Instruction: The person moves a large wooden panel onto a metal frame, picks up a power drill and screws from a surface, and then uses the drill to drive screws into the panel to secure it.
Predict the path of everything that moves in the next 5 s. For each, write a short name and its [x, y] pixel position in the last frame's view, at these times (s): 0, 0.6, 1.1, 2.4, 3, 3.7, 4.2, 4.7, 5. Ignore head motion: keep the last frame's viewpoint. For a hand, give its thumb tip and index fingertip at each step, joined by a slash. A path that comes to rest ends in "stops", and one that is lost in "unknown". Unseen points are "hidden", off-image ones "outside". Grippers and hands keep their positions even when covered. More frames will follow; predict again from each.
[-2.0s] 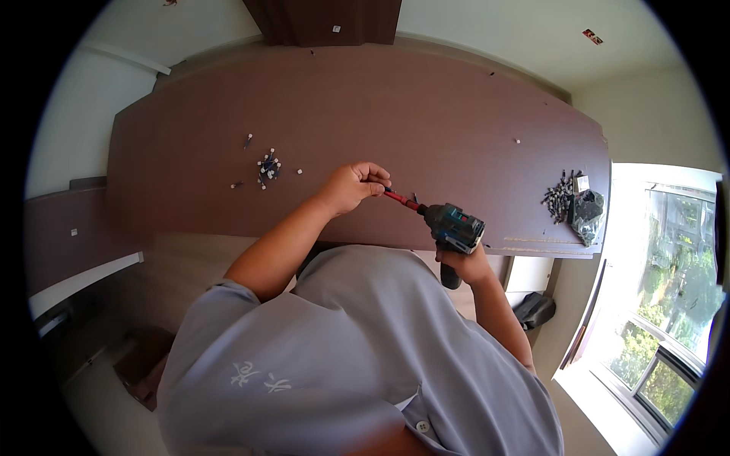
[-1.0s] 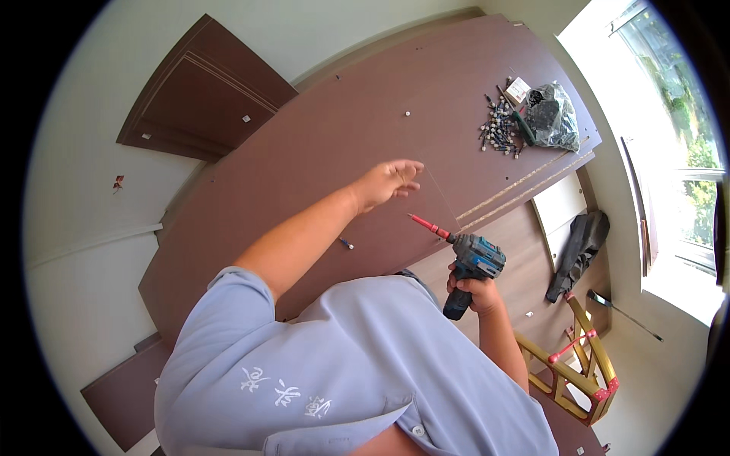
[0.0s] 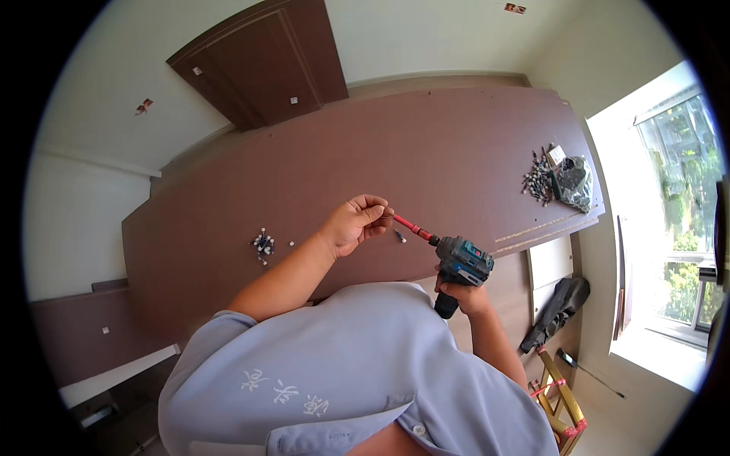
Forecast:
cordless drill with red bit: [462, 261] [321, 292] [291, 305] [190, 303] [221, 315] [336, 318] [274, 284] [222, 275] [203, 261]
black and white connector screw: [389, 212] [240, 280] [233, 308] [186, 317] hidden hidden hidden hidden hidden
black and white connector screw: hidden hidden hidden hidden hidden hidden [243, 259] [214, 269] [211, 261]
left hand: [378, 205]/[385, 205] [244, 276]/[250, 273] [238, 308]/[242, 303] [217, 346]/[221, 343] [218, 337]/[220, 332] [268, 235]/[270, 225] [233, 259]/[235, 255] [204, 270]/[207, 267] [204, 267]/[212, 262]
right hand: [444, 289]/[440, 267] [318, 326]/[311, 304] [295, 331]/[285, 312] [195, 315]/[199, 304] [227, 334]/[229, 321] [328, 339]/[327, 324] [277, 308]/[268, 288] [226, 298]/[222, 280] [204, 280]/[206, 272]

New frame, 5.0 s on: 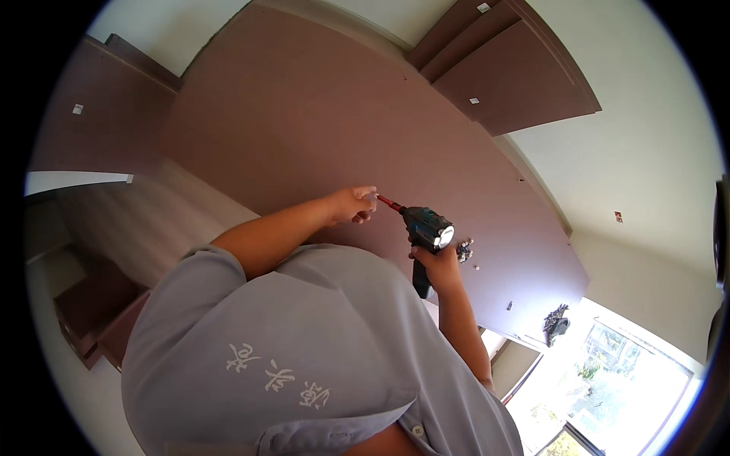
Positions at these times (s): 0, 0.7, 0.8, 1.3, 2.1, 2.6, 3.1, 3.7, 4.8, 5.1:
cordless drill with red bit: [428, 229] [440, 74] [438, 65] [435, 59] [431, 58] [520, 262] [479, 380] [471, 329] [255, 155] [236, 138]
small bunch of black and white screws: [464, 250] [464, 250] [464, 250] [464, 250] [464, 250] [464, 250] [467, 254] [330, 171] [239, 115] [239, 115]
black and white connector screw: [374, 196] [404, 79] [404, 80] [404, 79] [405, 79] [402, 77] [402, 77] hidden hidden hidden
black and white connector screw: hidden hidden hidden hidden hidden hidden hidden hidden [249, 141] [232, 151]
left hand: [373, 202]/[376, 198] [332, 166]/[328, 182] [332, 168]/[328, 185] [332, 171]/[328, 186] [341, 189]/[332, 204] [342, 198]/[335, 195] [456, 263]/[470, 252] [326, 159]/[331, 150] [230, 115]/[231, 119] [209, 127]/[208, 136]
right hand: [414, 249]/[415, 237] [430, 88]/[436, 94] [430, 81]/[435, 87] [426, 77]/[429, 79] [424, 76]/[428, 77] [507, 276]/[510, 261] [470, 381]/[474, 375] [459, 336]/[464, 321] [237, 177]/[250, 159] [223, 163]/[230, 150]

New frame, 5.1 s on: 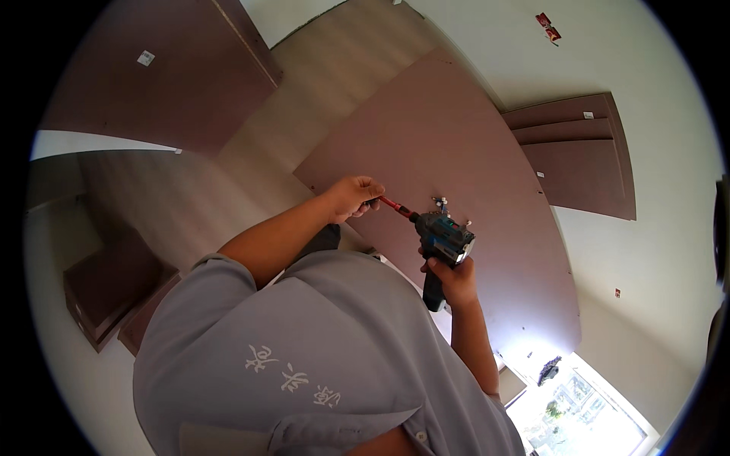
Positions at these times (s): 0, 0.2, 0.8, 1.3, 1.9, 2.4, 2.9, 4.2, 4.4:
cordless drill with red bit: [445, 238] [440, 226] [428, 213] [460, 213] [452, 203] [483, 214] [531, 117] [560, 154] [547, 275]
black and white connector screw: [374, 198] [364, 197] [356, 199] [388, 200] [358, 203] hidden hidden hidden hidden
black and white connector screw: hidden hidden hidden hidden [345, 171] [399, 167] [483, 89] [477, 62] [477, 62]
left hand: [381, 185]/[375, 192] [372, 183]/[364, 192] [329, 199]/[344, 214] [352, 168]/[354, 180] [327, 165]/[334, 161] [397, 162]/[407, 165] [423, 166]/[417, 179] [413, 169]/[404, 174] [448, 236]/[461, 205]
right hand: [430, 259]/[430, 241] [429, 251]/[426, 231] [427, 240]/[425, 227] [478, 245]/[480, 213] [463, 247]/[460, 222] [468, 245]/[465, 220] [520, 121]/[515, 119] [553, 166]/[548, 157] [534, 293]/[534, 280]

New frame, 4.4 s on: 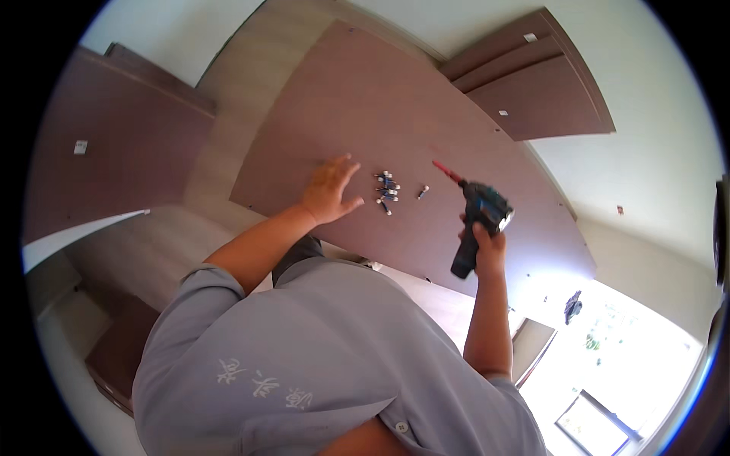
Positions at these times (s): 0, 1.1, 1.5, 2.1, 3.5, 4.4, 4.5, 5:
cordless drill with red bit: [486, 207] [521, 363] [544, 360] [554, 358] [566, 289] [569, 296] stops
small bunch of black and white screws: [387, 188] [523, 271] [542, 286] [560, 292] hidden hidden hidden hidden
left hand: [360, 201]/[359, 167] [517, 273]/[525, 268] [532, 292]/[541, 286] [557, 293]/[558, 292] [479, 331]/[472, 326] [446, 349]/[438, 348] [437, 355]/[431, 355] [478, 298]/[475, 293]
right hand: [475, 231]/[474, 218] [509, 366]/[509, 359] [533, 363]/[532, 358] [546, 360]/[545, 356] [559, 293]/[568, 287] [540, 310]/[539, 308] [538, 314]/[540, 309] [483, 373]/[480, 372]

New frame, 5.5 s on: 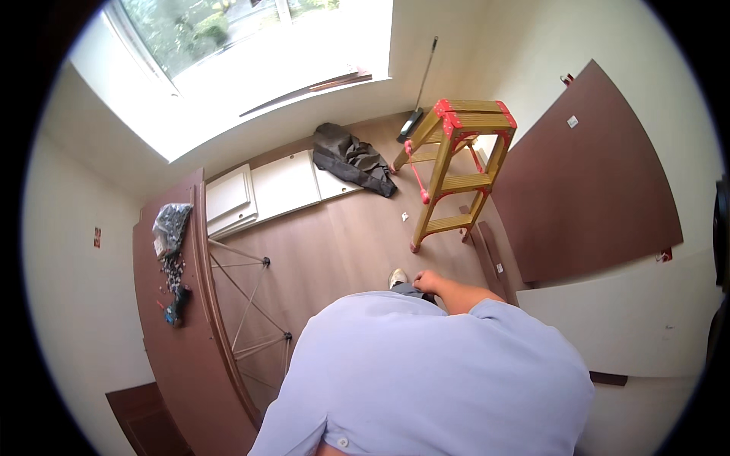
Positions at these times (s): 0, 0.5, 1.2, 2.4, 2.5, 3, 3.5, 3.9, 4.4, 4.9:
short brown wooden strip: hidden [513, 330] [513, 330] [510, 327] [510, 330] [492, 334] [485, 339] stops
short brown wooden strip: hidden hidden hidden hidden hidden [506, 327] [506, 327] [505, 329] [495, 336] [486, 340]
left hand: [299, 369]/[300, 367] [311, 282]/[312, 281] [369, 272]/[365, 272] [495, 306]/[505, 303] [494, 306]/[504, 304] [478, 308]/[485, 306] [473, 309]/[479, 309] [493, 304]/[504, 300] [485, 308]/[490, 307] [482, 308]/[488, 315]
right hand: [412, 285]/[414, 284] [459, 284]/[459, 284] [459, 387]/[458, 387] [493, 374]/[496, 373] stops

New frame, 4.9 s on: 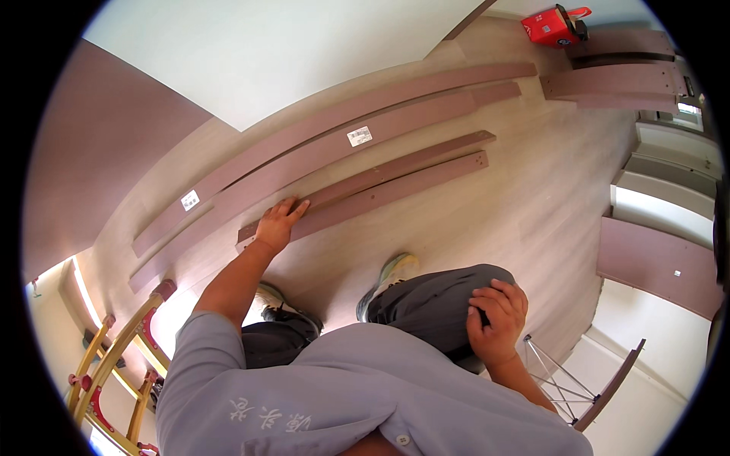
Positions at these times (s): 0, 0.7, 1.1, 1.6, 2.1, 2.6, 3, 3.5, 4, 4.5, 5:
short brown wooden strip: [359, 137] [361, 139] [368, 151] [371, 176] [372, 168] stops
long brown wooden strip: [325, 119] [325, 119] [325, 119] [325, 119] [303, 132] [324, 144] [327, 147] [323, 146] [323, 146] [323, 146] [315, 146]
long brown wooden strip: hidden hidden hidden hidden hidden [326, 123] [326, 123] [323, 123] [302, 126] [307, 127] [310, 136]
left hand: [291, 222]/[307, 204] [275, 205]/[267, 172] [289, 221]/[280, 188] [296, 233]/[293, 202] [247, 175]/[241, 152] [249, 191]/[253, 180] [251, 188]/[246, 167] [249, 174]/[240, 151] [257, 185]/[245, 149] [258, 183]/[247, 158] [253, 186]/[244, 171]

